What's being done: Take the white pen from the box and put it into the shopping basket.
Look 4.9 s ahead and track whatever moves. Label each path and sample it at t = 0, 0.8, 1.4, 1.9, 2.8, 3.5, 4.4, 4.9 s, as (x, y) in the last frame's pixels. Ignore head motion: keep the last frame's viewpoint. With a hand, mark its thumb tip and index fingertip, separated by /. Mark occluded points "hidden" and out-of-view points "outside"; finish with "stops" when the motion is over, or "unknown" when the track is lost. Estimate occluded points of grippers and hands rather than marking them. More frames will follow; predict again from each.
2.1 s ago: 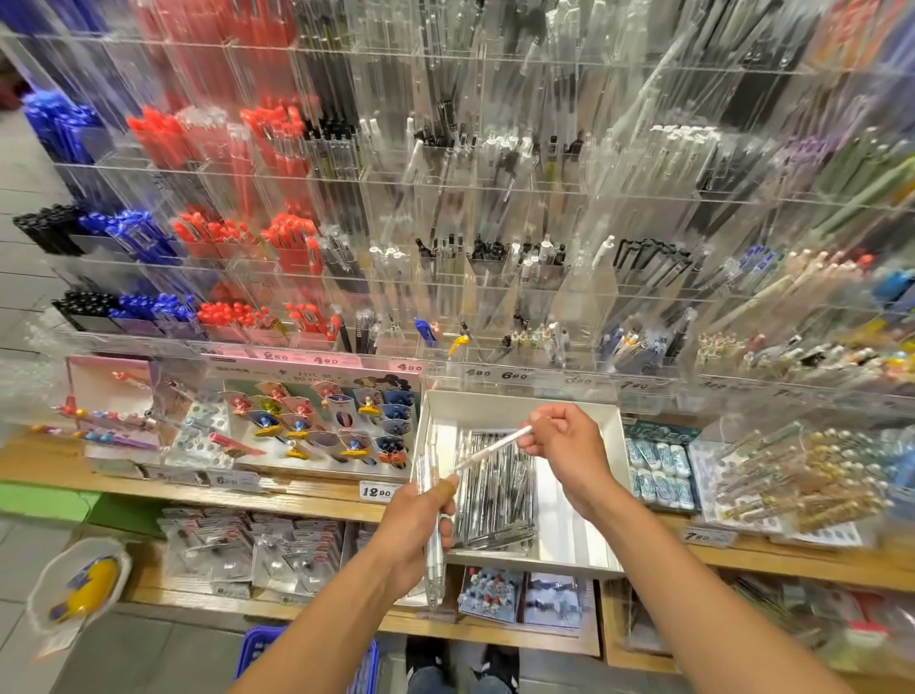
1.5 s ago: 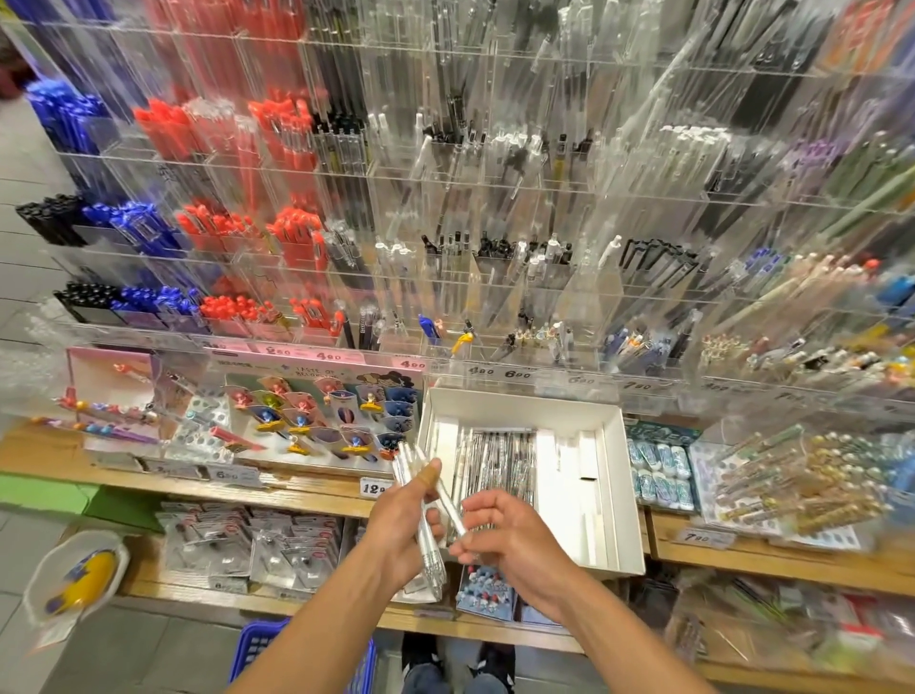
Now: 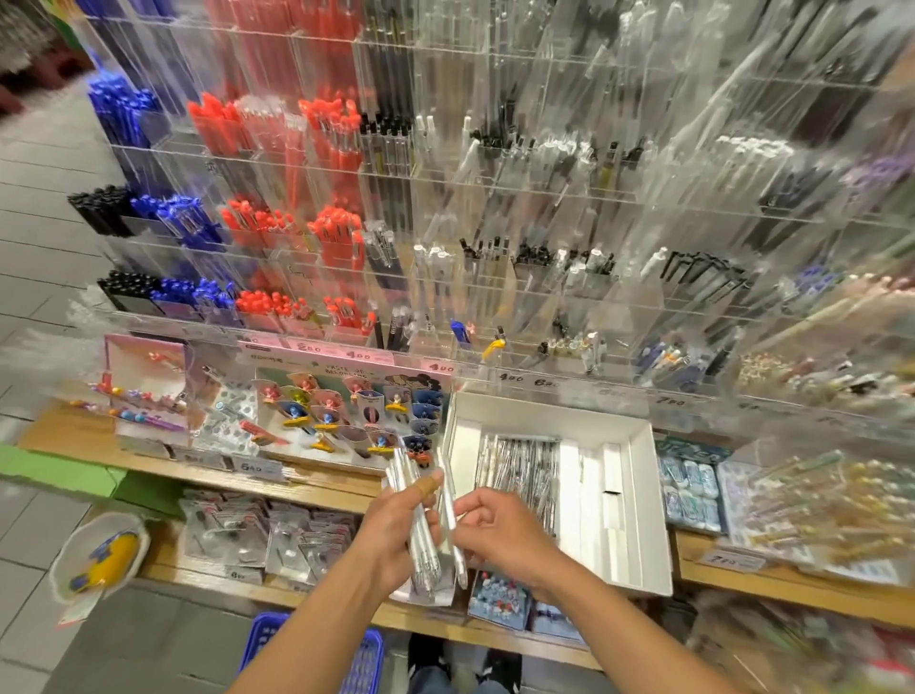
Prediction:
bunch of white pens: (416, 521) (416, 511) (406, 513) (434, 504) (411, 507) (453, 496) (416, 505) (423, 496)
left hand: (451, 476)/(446, 485) (439, 481)/(445, 480) (430, 481)/(434, 485) (482, 480)/(476, 471) (437, 486)/(439, 482) (495, 474)/(482, 467) (446, 493)/(442, 482) (461, 476)/(452, 471)
right hand: (451, 540)/(448, 515) (503, 452)/(503, 442) (492, 430)/(495, 437) (458, 452)/(457, 444) (492, 469)/(490, 480) (465, 435)/(468, 429) (489, 458)/(488, 467) (477, 442)/(479, 439)

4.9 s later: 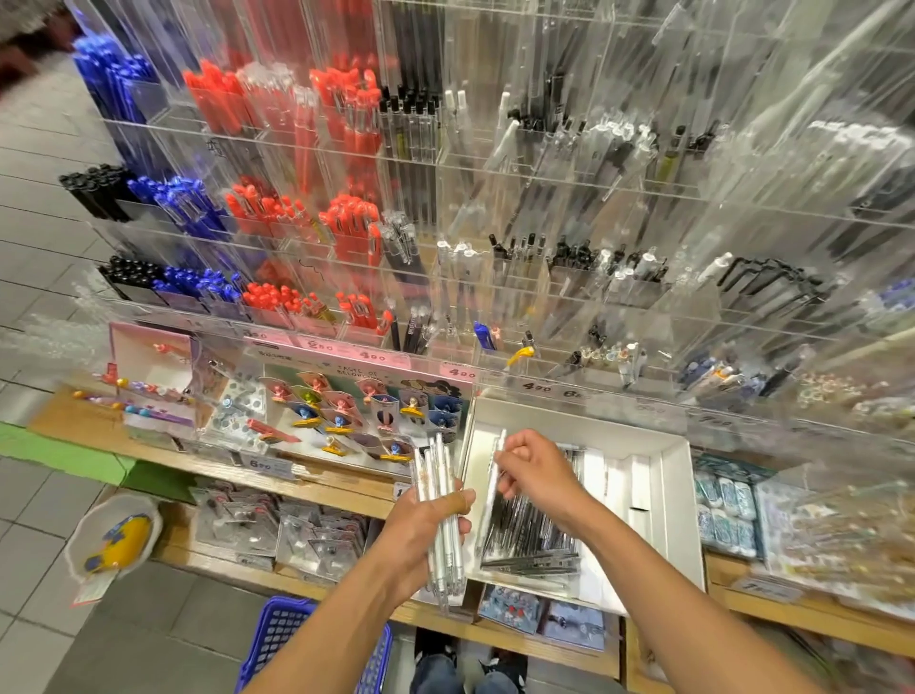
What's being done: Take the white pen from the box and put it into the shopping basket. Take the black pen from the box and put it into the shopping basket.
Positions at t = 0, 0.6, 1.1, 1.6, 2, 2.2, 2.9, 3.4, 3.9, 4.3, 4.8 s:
bunch of white pens: (439, 515) (439, 532) (415, 539) (407, 539) (349, 686) outside outside outside outside outside outside
white pen: hidden hidden hidden (550, 467) (467, 572) (385, 675) outside outside outside outside outside
left hand: (481, 497)/(470, 488) (480, 528)/(467, 507) (453, 531)/(442, 515) (441, 526)/(433, 512) (380, 651)/(364, 616) outside outside outside outside outside outside
right hand: (497, 455)/(499, 451) (561, 460)/(548, 450) (549, 464)/(543, 461) (536, 456)/(539, 463) (439, 536)/(427, 546) (348, 661)/(344, 671) outside outside outside outside outside

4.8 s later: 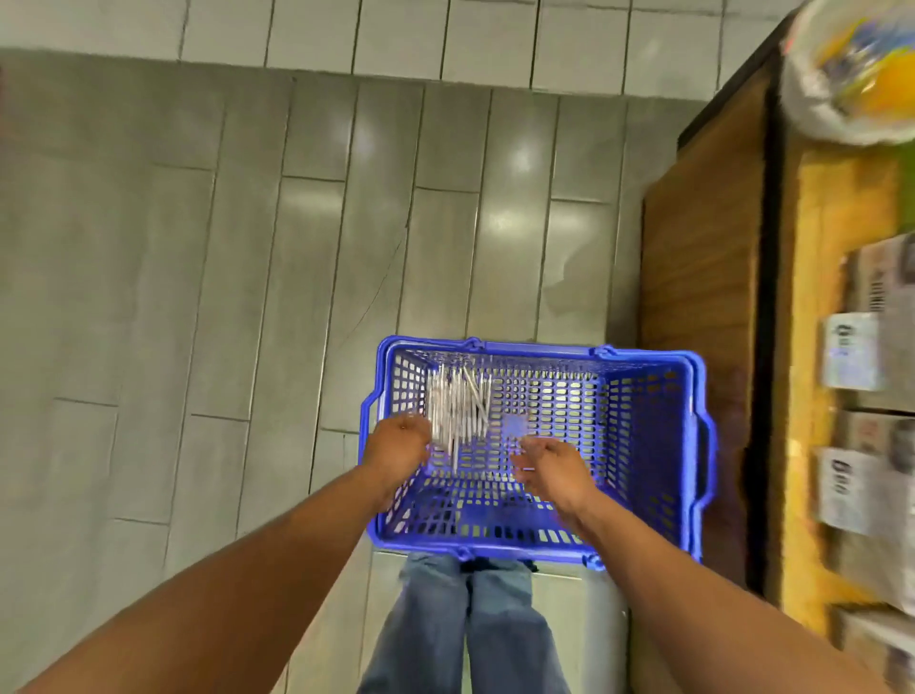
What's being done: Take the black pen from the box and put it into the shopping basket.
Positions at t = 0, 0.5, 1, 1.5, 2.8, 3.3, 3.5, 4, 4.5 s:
left hand: (424, 435)/(435, 440) outside unknown
right hand: (526, 444)/(515, 452) outside unknown

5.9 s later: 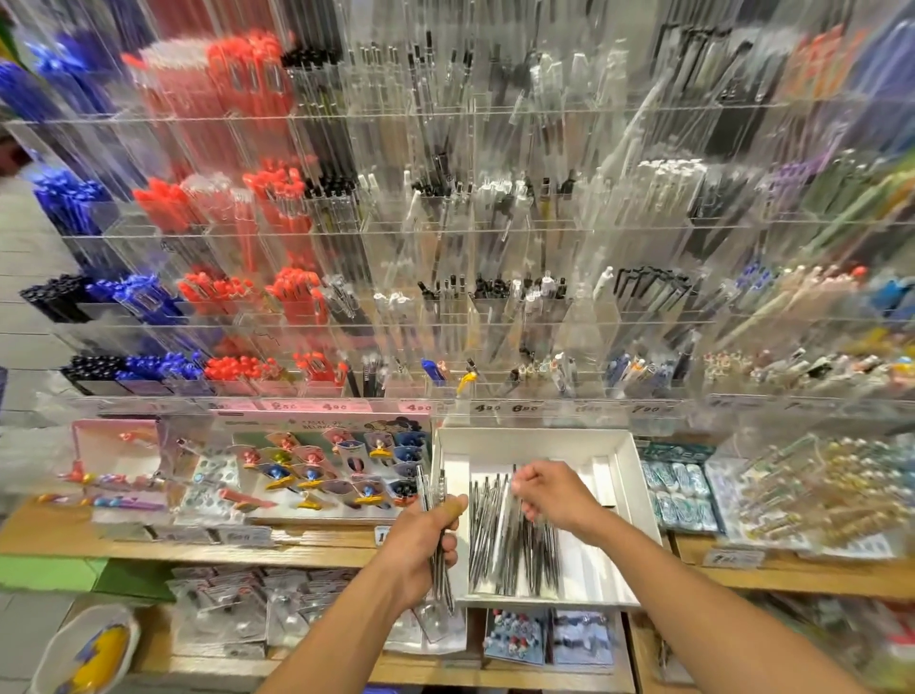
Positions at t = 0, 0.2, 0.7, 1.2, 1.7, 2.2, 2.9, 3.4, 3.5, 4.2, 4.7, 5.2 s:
bunch of black pens: (437, 541) (444, 534) (442, 559) (438, 553) (461, 538) (447, 533) (456, 525) (456, 512) (454, 513) (456, 510) (468, 519) (450, 521)
left hand: (472, 502)/(457, 506) (492, 496)/(457, 492) (468, 515)/(463, 519) (466, 516)/(462, 527) (502, 507)/(486, 510) (475, 504)/(475, 509) (485, 500)/(476, 504) (488, 488)/(474, 494) (484, 490)/(463, 492) (480, 480)/(475, 496) (505, 485)/(470, 488) (471, 505)/(472, 506)
right hand: (514, 485)/(514, 488) (481, 469)/(479, 467) (536, 513)/(547, 523) (540, 502)/(539, 510) (479, 483)/(483, 481) (525, 504)/(529, 508) (510, 483)/(513, 494) (502, 473)/(505, 482) (522, 505)/(531, 521) (522, 499)/(528, 512) (485, 482)/(488, 488) (501, 520)/(510, 535)

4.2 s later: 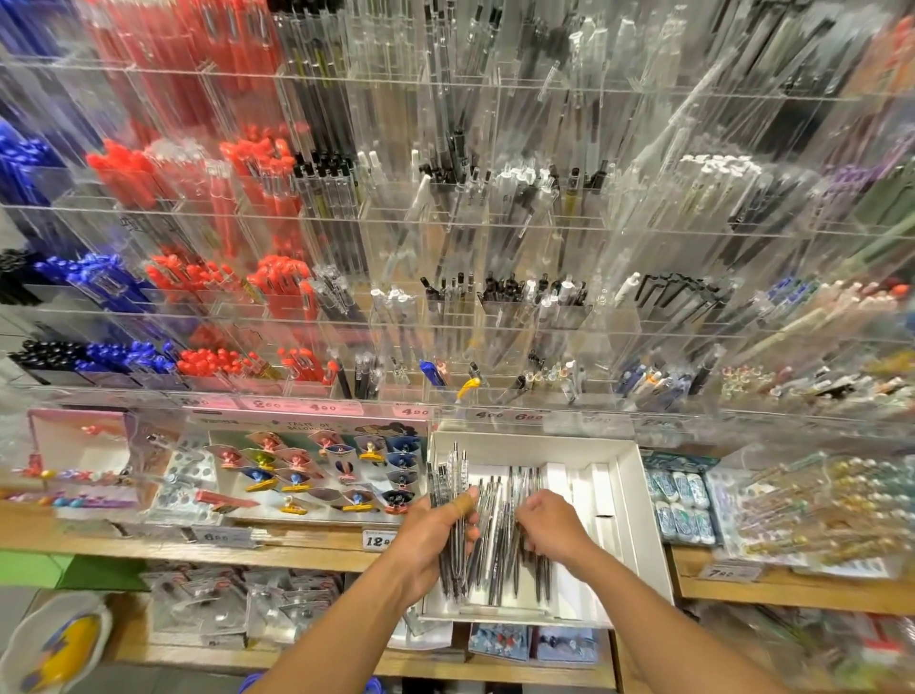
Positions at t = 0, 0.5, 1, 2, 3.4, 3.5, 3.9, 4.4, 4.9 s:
bunch of black pens: (452, 524) (465, 535) (446, 536) (465, 542) (468, 540) (461, 541) (455, 547) (472, 539) (467, 541)
left hand: (480, 494)/(471, 507) (508, 505)/(465, 497) (469, 520)/(469, 520) (503, 542)/(487, 528) (509, 547)/(486, 525) (496, 552)/(480, 533) (487, 549)/(468, 528) (512, 545)/(467, 514) (515, 547)/(484, 516)
right hand: (520, 509)/(526, 524) (484, 495)/(487, 502) (496, 527)/(505, 545) (511, 495)/(508, 487) (517, 466)/(511, 468) (538, 487)/(536, 483) (541, 516)/(538, 504) (504, 489)/(502, 484) (493, 487)/(492, 476)

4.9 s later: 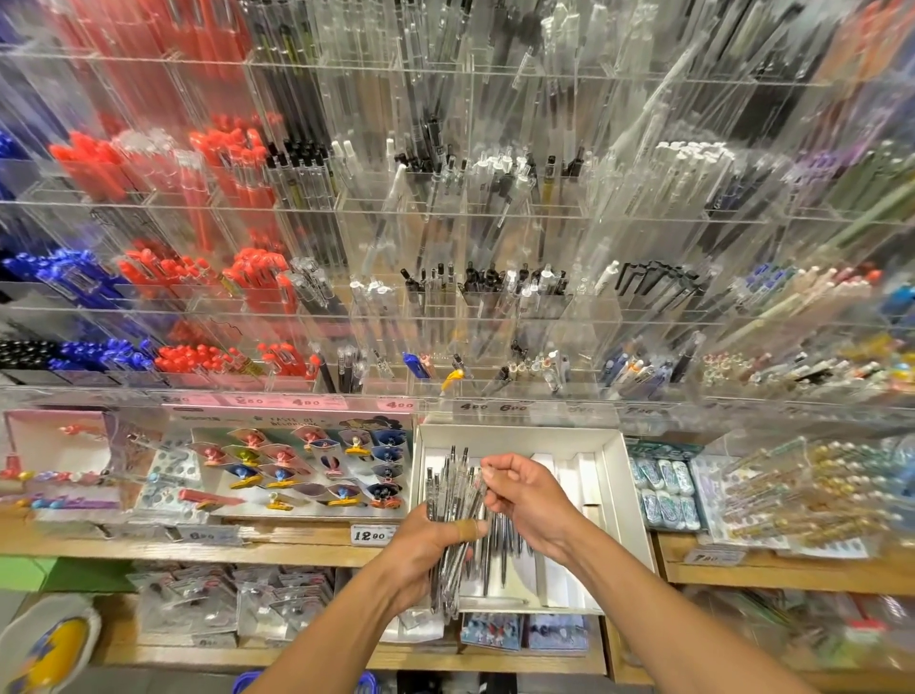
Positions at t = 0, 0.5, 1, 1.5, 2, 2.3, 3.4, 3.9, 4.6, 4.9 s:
bunch of black pens: (452, 532) (433, 528) (430, 529) (445, 523) (447, 524) (432, 527) (409, 531) (374, 565) outside outside
black pen: hidden hidden hidden hidden hidden hidden (517, 510) (476, 506) outside outside
left hand: (498, 536)/(471, 507) (466, 540)/(450, 518) (461, 539)/(439, 521) (490, 527)/(440, 488) (485, 545)/(466, 517) (467, 541)/(426, 499) (440, 535)/(421, 515) (408, 568)/(405, 551) outside outside
right hand: (478, 478)/(477, 468) (518, 524)/(509, 523) (495, 523)/(499, 529) (473, 502)/(481, 503) (471, 492)/(468, 498) (526, 504)/(520, 509) (515, 487)/(520, 490) (469, 489)/(470, 496) outside outside

